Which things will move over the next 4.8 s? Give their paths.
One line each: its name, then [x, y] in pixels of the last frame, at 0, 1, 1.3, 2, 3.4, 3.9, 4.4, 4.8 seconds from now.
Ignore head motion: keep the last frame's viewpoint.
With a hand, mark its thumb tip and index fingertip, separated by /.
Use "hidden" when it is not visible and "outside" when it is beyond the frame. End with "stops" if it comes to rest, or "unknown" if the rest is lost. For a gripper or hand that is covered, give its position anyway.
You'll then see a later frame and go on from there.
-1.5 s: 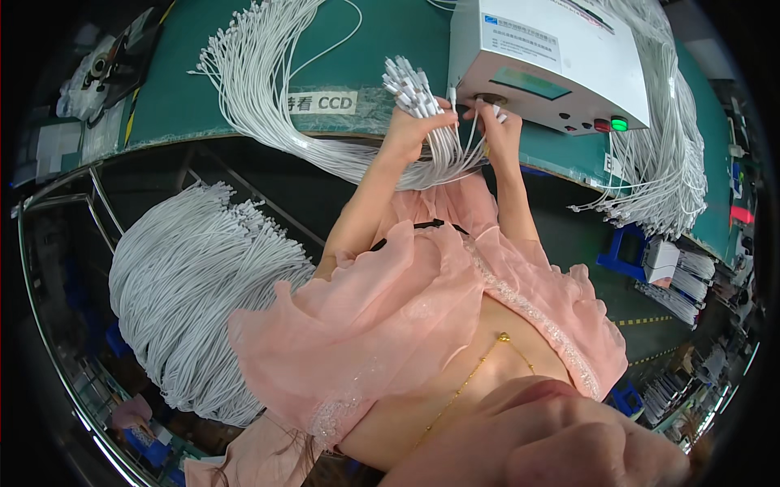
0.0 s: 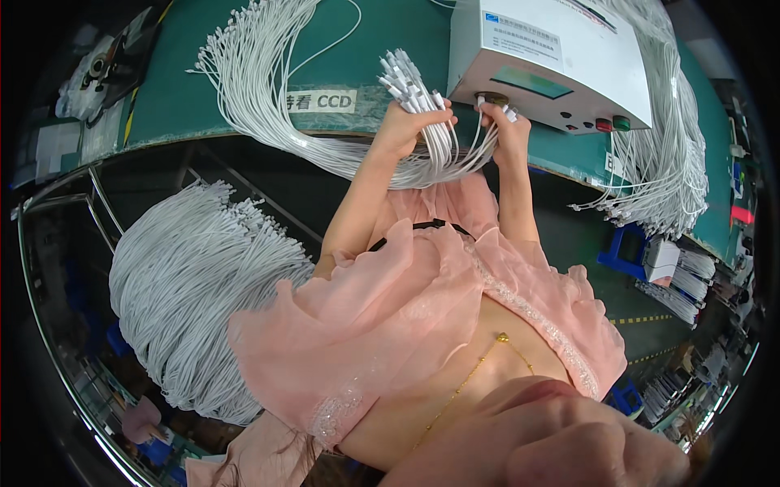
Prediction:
left hand: [448, 114]/[445, 105] [439, 111]/[438, 93] [445, 108]/[438, 96] [449, 117]/[445, 106] [443, 108]/[445, 102] [440, 103]/[436, 92] [456, 120]/[446, 109] [448, 107]/[444, 100]
right hand: [484, 108]/[483, 109] [483, 102]/[484, 104] [484, 99]/[482, 102] [482, 102]/[478, 107] [485, 106]/[471, 109] [481, 98]/[468, 105] [467, 115]/[459, 116] [485, 103]/[480, 108]

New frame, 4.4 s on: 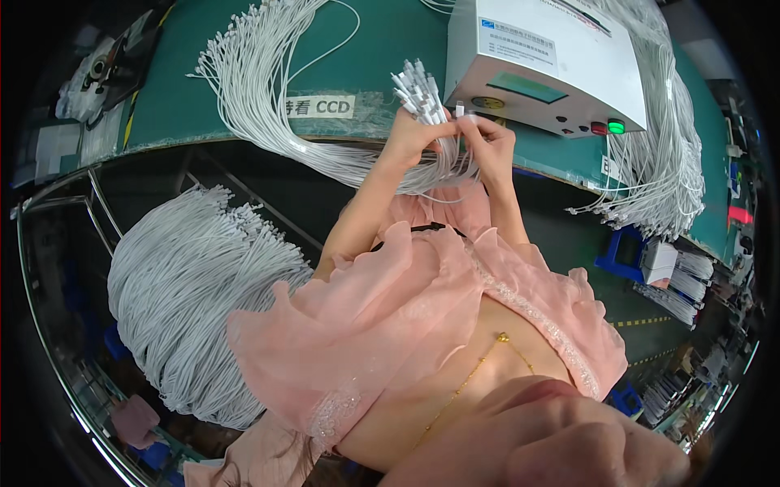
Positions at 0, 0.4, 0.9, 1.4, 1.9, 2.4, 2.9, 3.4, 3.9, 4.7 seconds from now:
left hand: [454, 126]/[444, 116] [446, 114]/[442, 106] [455, 128]/[449, 117] [450, 121]/[446, 112] [449, 122]/[441, 111] [443, 108]/[440, 114] [449, 120]/[444, 110] [448, 121]/[444, 109] [450, 123]/[443, 110] [440, 113]/[439, 108]
right hand: [465, 122]/[457, 123] [482, 110]/[478, 115] [475, 115]/[465, 120] [486, 117]/[476, 119] [471, 114]/[467, 118] [482, 115]/[476, 118] [478, 108]/[467, 109] [481, 114]/[478, 117] [479, 108]/[470, 111] [484, 109]/[481, 114]

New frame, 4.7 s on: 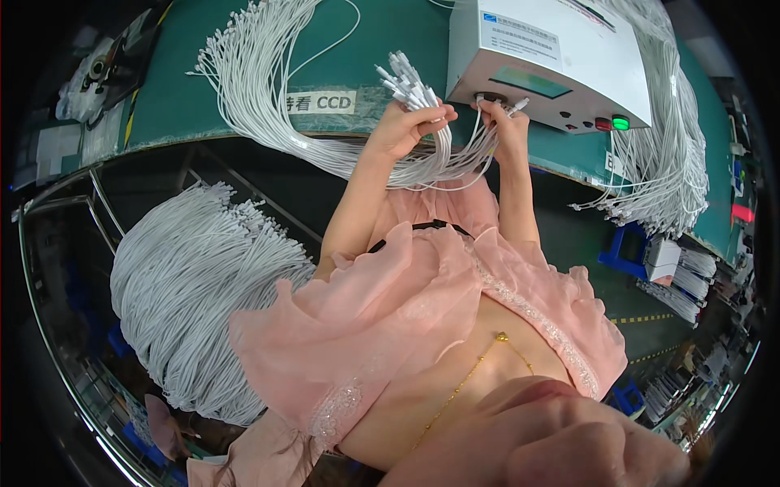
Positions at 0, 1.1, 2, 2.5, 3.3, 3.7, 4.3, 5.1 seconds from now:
bundle of white cables: [418, 97] [417, 100] [423, 98] [434, 111] [428, 106] [428, 102] [433, 107] [424, 101]
left hand: [440, 107]/[439, 101] [444, 106]/[443, 99] [439, 107]/[439, 96] [459, 126]/[456, 113] [455, 123]/[450, 111] [450, 113]/[448, 104] [457, 123]/[450, 117] [447, 109]/[443, 99]
right hand: [486, 102]/[482, 107] [482, 102]/[479, 108] [483, 106]/[483, 120] [467, 114]/[461, 117] [473, 110]/[464, 116] [483, 106]/[484, 111] [470, 116]/[462, 119] [480, 102]/[473, 105]

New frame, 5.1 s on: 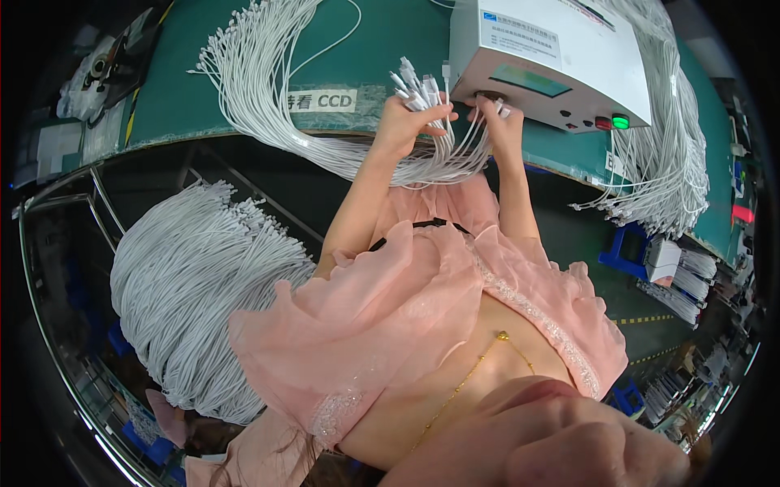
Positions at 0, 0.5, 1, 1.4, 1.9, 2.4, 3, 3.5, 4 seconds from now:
bundle of white cables: [424, 100] [415, 104] [443, 104] [425, 99] [424, 107] [429, 113] [419, 95] [423, 113] [411, 114]
left hand: [447, 108]/[444, 98] [429, 105]/[428, 101] [448, 106]/[451, 105] [440, 102]/[441, 94] [433, 105]/[428, 92] [447, 114]/[443, 105] [429, 102]/[428, 84] [443, 120]/[437, 105] [428, 107]/[426, 109]
right hand: [480, 100]/[473, 104] [512, 119]/[508, 116] [481, 122]/[479, 123] [473, 114]/[463, 112] [467, 104]/[464, 111] [462, 114]/[455, 116] [473, 101]/[472, 114] [451, 115]/[447, 117] [472, 110]/[477, 126]

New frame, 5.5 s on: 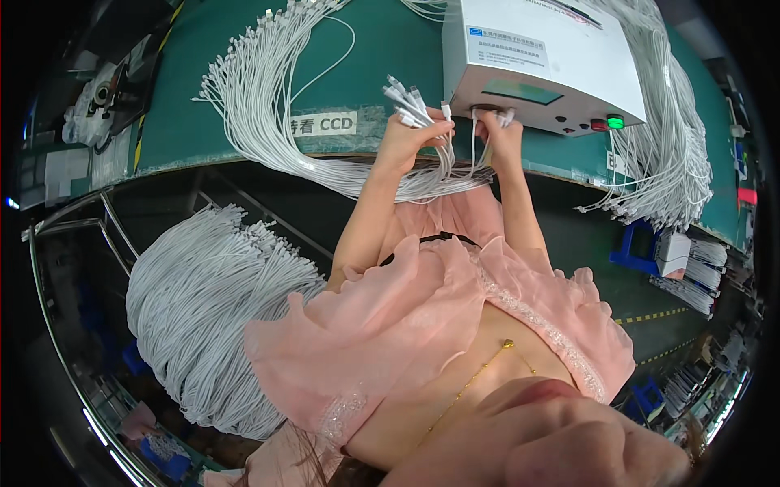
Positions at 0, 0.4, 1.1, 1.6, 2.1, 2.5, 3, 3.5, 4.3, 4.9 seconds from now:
bundle of white cables: [422, 117] [425, 116] [424, 120] [424, 113] [429, 123] [433, 117] [430, 123] [432, 124] [439, 132] [431, 128]
left hand: [446, 124]/[443, 119] [442, 122]/[445, 116] [447, 128]/[444, 122] [440, 117]/[445, 116] [452, 135]/[447, 127] [443, 123]/[445, 115] [446, 130]/[444, 123] [445, 124]/[447, 120] [458, 134]/[456, 135] [446, 133]/[448, 128]
right hand: [480, 112]/[479, 119] [474, 125]/[471, 128] [469, 123]/[464, 124] [478, 115]/[474, 117] [468, 126]/[465, 134] [480, 116]/[478, 122] [471, 123]/[463, 125] [478, 116]/[474, 124] [477, 122]/[471, 123] [471, 118]/[466, 121]

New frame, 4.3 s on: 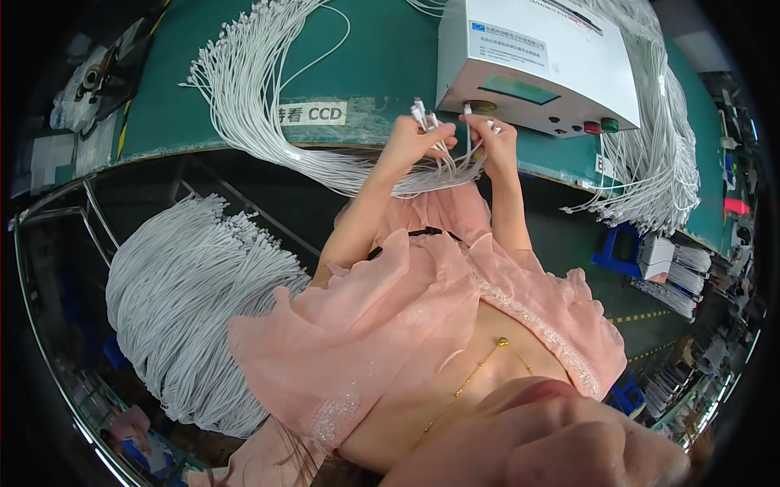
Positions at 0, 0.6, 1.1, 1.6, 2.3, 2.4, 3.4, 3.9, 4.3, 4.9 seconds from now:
left hand: [450, 129]/[448, 131] [439, 128]/[440, 123] [440, 128]/[442, 129] [446, 139]/[446, 132] [446, 136]/[446, 133] [446, 136]/[446, 134] [449, 149]/[450, 141] [449, 140]/[453, 140] [433, 125]/[434, 119] [430, 122]/[433, 119]
right hand: [470, 119]/[463, 119] [464, 114]/[458, 117] [465, 124]/[461, 125] [461, 126]/[455, 126] [518, 116]/[517, 115] [522, 116]/[522, 114] [459, 132]/[449, 130] [459, 125]/[448, 124] [464, 119]/[456, 118] [471, 118]/[463, 117]

